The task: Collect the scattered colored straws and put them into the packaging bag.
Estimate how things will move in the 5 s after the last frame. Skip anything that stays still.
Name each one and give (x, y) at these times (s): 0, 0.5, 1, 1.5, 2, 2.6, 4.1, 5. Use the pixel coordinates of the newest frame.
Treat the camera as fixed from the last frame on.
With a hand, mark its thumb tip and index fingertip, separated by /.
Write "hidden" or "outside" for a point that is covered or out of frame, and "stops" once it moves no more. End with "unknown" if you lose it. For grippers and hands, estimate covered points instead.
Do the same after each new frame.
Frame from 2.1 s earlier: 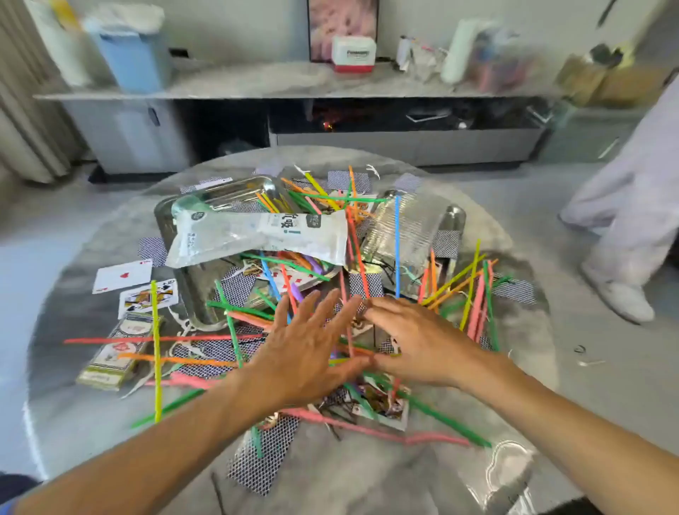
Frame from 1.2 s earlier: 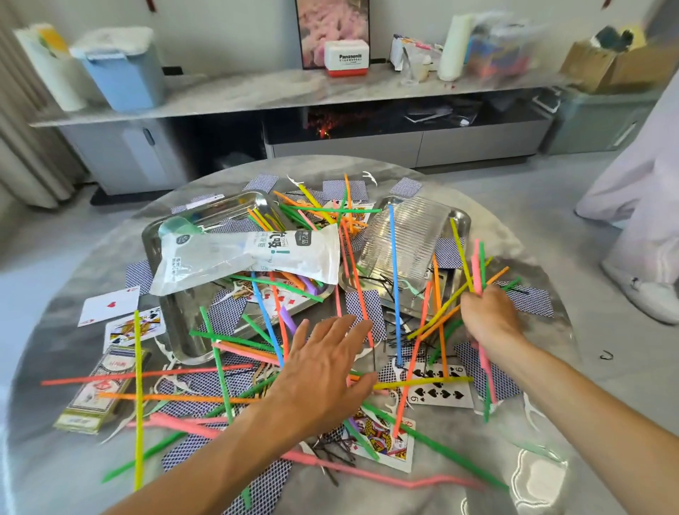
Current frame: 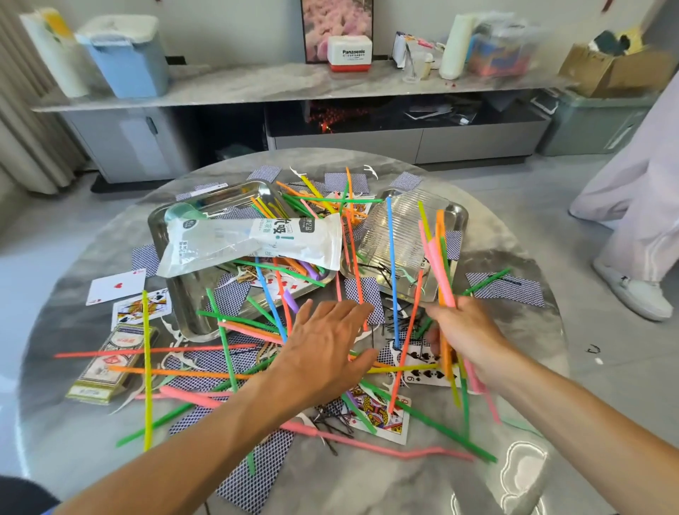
white plastic straw packaging bag: (251, 241) (251, 241) (251, 241) (251, 241) (251, 241) (251, 241) (220, 237) (176, 194)
bunch of colored straws with a purple one: (451, 313) (410, 302) (368, 289) (325, 321) (312, 305) (335, 218) (414, 212) (414, 208)
left hand: (379, 346)/(372, 301) (369, 343)/(365, 303) (283, 351)/(314, 305) (291, 312)/(310, 311) (295, 314)/(291, 322) (286, 288)/(302, 280) (319, 273)/(326, 200) (263, 239)/(284, 177)
right hand: (426, 307)/(429, 318) (389, 297)/(394, 305) (352, 291)/(363, 304) (306, 340)/(322, 340) (300, 318)/(316, 323) (304, 245)/(309, 244) (422, 169)/(406, 196) (434, 159)/(414, 188)

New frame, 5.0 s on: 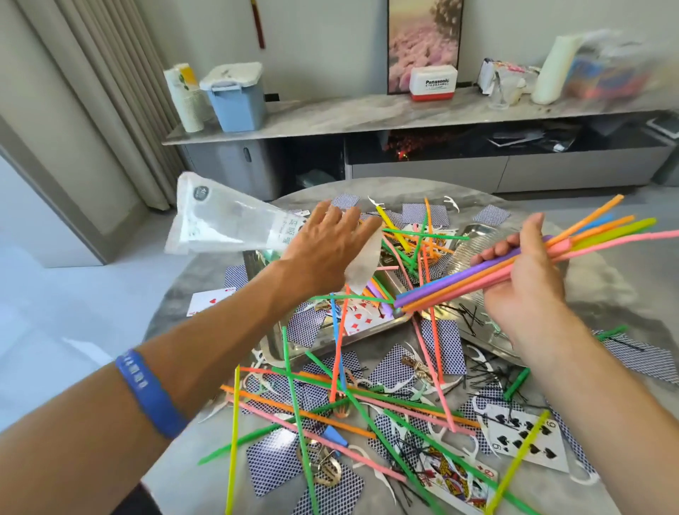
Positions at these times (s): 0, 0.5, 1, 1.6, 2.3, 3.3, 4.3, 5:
white plastic straw packaging bag: (271, 226) (285, 272) (291, 268) (293, 263) (349, 254) (353, 291) stops
bunch of colored straws with a purple one: (520, 263) (510, 228) (501, 225) (361, 247) hidden hidden hidden hidden
large bunch of colored straws: hidden hidden hidden hidden (323, 407) (325, 407) (328, 374) (303, 267)
left hand: (345, 274)/(372, 216) (351, 295)/(335, 205) (366, 282)/(353, 202) (366, 271)/(349, 193) (310, 272)/(306, 218) (273, 419)/(268, 440) (329, 403)/(334, 400) (340, 275)/(353, 303)
right hand: (541, 206)/(516, 236) (561, 167)/(517, 199) (489, 172)/(455, 208) (415, 215)/(395, 207) (415, 262)/(415, 262) (371, 355)/(377, 357) (380, 376)/(371, 374) (322, 371)/(325, 330)

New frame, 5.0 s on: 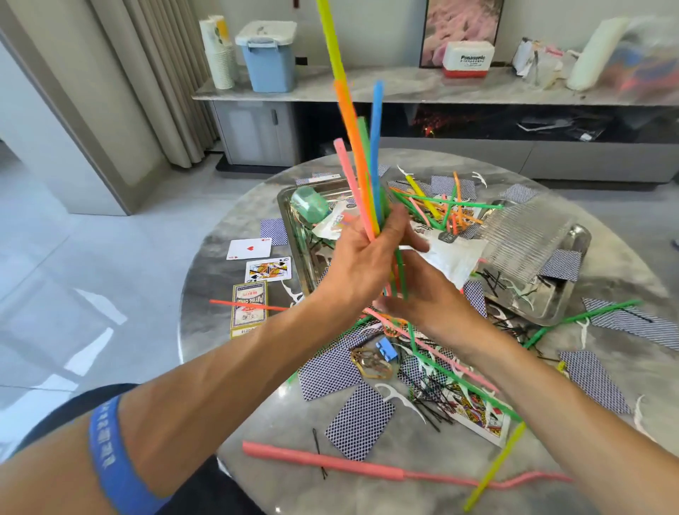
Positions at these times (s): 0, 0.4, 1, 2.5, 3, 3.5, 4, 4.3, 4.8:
large bunch of colored straws: (371, 202) (388, 270) (383, 263) (304, 298) (294, 300) (305, 296) (310, 293) (293, 296) (269, 295)
left hand: (401, 213)/(412, 239) (427, 272)/(414, 307) (405, 236)/(403, 271) (326, 275)/(343, 295) (313, 276)/(330, 298) (322, 274)/(336, 294) (328, 270)/(343, 292) (312, 270)/(329, 293) (285, 266)/(305, 290)
right hand: (374, 300)/(375, 268) (420, 286)/(427, 264) (453, 311)/(467, 330) (437, 357)/(445, 355) (419, 321)/(411, 306) (417, 335)/(401, 306) (416, 331)/(413, 330) (412, 322)/(402, 319) (361, 314)/(360, 311)

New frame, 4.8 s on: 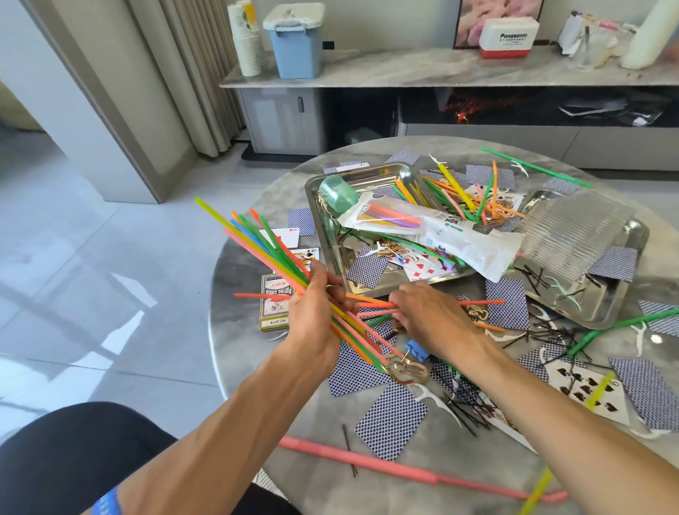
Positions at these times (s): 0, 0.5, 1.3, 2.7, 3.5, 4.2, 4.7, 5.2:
white plastic straw packaging bag: (431, 230) (431, 230) (431, 230) (431, 230) (431, 230) (421, 223) (416, 231) (448, 219)
large bunch of colored straws: (302, 287) (239, 262) (186, 272) (491, 197) (499, 258) outside outside outside
left hand: (318, 258)/(338, 283) (252, 230)/(276, 252) (201, 245)/(225, 263) (523, 230)/(509, 249) (491, 285)/(496, 275) (494, 303)/(535, 232) (478, 299)/(509, 240) (533, 239)/(525, 169)
right hand: (394, 309)/(392, 306) (387, 316)/(369, 306) (323, 283)/(319, 288) (530, 263)/(529, 200) (460, 245)/(471, 258) outside outside outside

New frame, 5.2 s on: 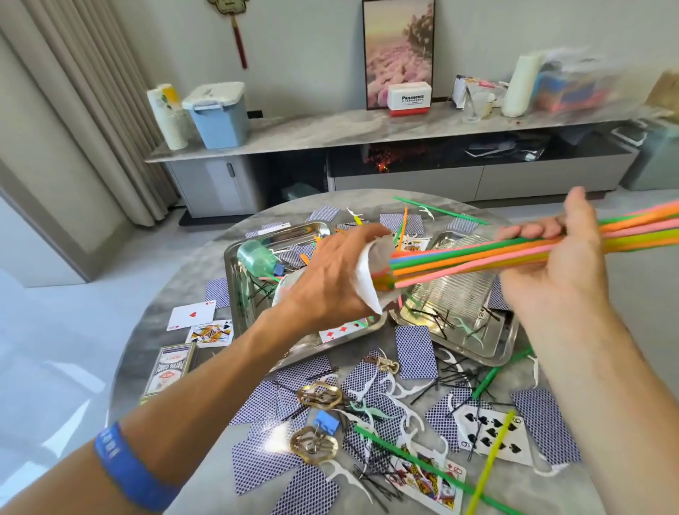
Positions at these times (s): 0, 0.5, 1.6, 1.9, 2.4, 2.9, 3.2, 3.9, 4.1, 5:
white plastic straw packaging bag: (334, 285) (326, 294) (320, 305) (339, 323) (333, 321) stops
large bunch of colored straws: (530, 248) (445, 246) hidden hidden hidden hidden hidden hidden hidden hidden
small bunch of green, pink and yellow straws: (475, 483) (475, 483) (475, 483) (475, 483) (465, 485) (409, 410) (392, 373) (377, 366) (352, 361) (359, 357)
left hand: (395, 301)/(384, 235) (408, 302)/(390, 239) (394, 334)/(382, 255) (354, 387)/(354, 348) outside (323, 434)/(313, 429) (330, 397)/(325, 398) (393, 348)/(396, 386) (339, 311)/(347, 349) (391, 339)/(383, 334)
right hand: (564, 187)/(556, 223) (409, 215)/(401, 219) (389, 264)/(400, 243) (416, 313)/(411, 302) (475, 496)/(444, 475) (439, 438)/(437, 441) (419, 435)/(423, 425) (344, 420)/(354, 440) (452, 382)/(442, 378) (415, 342)/(414, 331)

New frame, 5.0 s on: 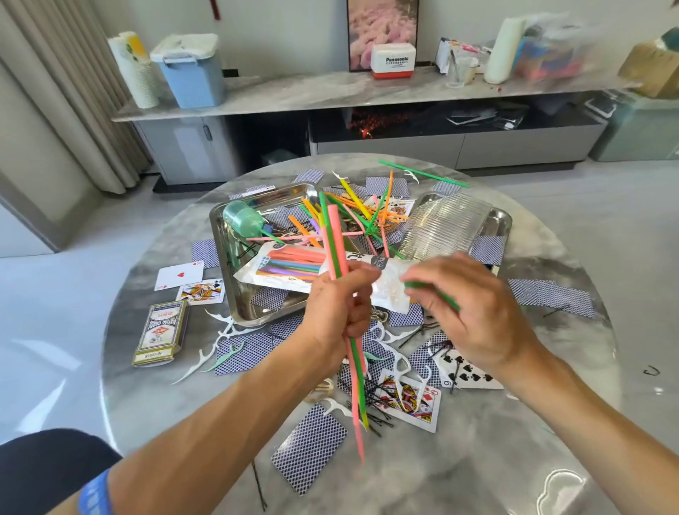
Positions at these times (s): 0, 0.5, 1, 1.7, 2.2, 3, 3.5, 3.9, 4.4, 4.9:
white plastic straw packaging bag: (324, 272) (324, 272) (324, 272) (324, 272) (345, 233) (329, 240) (329, 235) (327, 227) (328, 241) (336, 255)
small bunch of green, pink and yellow straws: (347, 313) (376, 264) (422, 259) (519, 250) (556, 207) (494, 182) (476, 189) (490, 171) (385, 229) hidden
left hand: (385, 281)/(378, 276) (387, 283)/(393, 274) (398, 336)/(381, 333) (379, 322)/(398, 240) (407, 238)/(392, 169) (382, 256)/(359, 179) (382, 244)/(354, 178) (385, 231)/(351, 167) (385, 253)/(362, 184) (394, 276)/(379, 184)
right hand: (410, 278)/(409, 269) (330, 271)/(333, 253) (356, 238)/(383, 284) (574, 171)/(563, 220) outside (666, 36)/(624, 124) (524, 101)/(483, 166) (540, 63)/(487, 148) (397, 166)/(399, 136) (366, 231)/(382, 184)

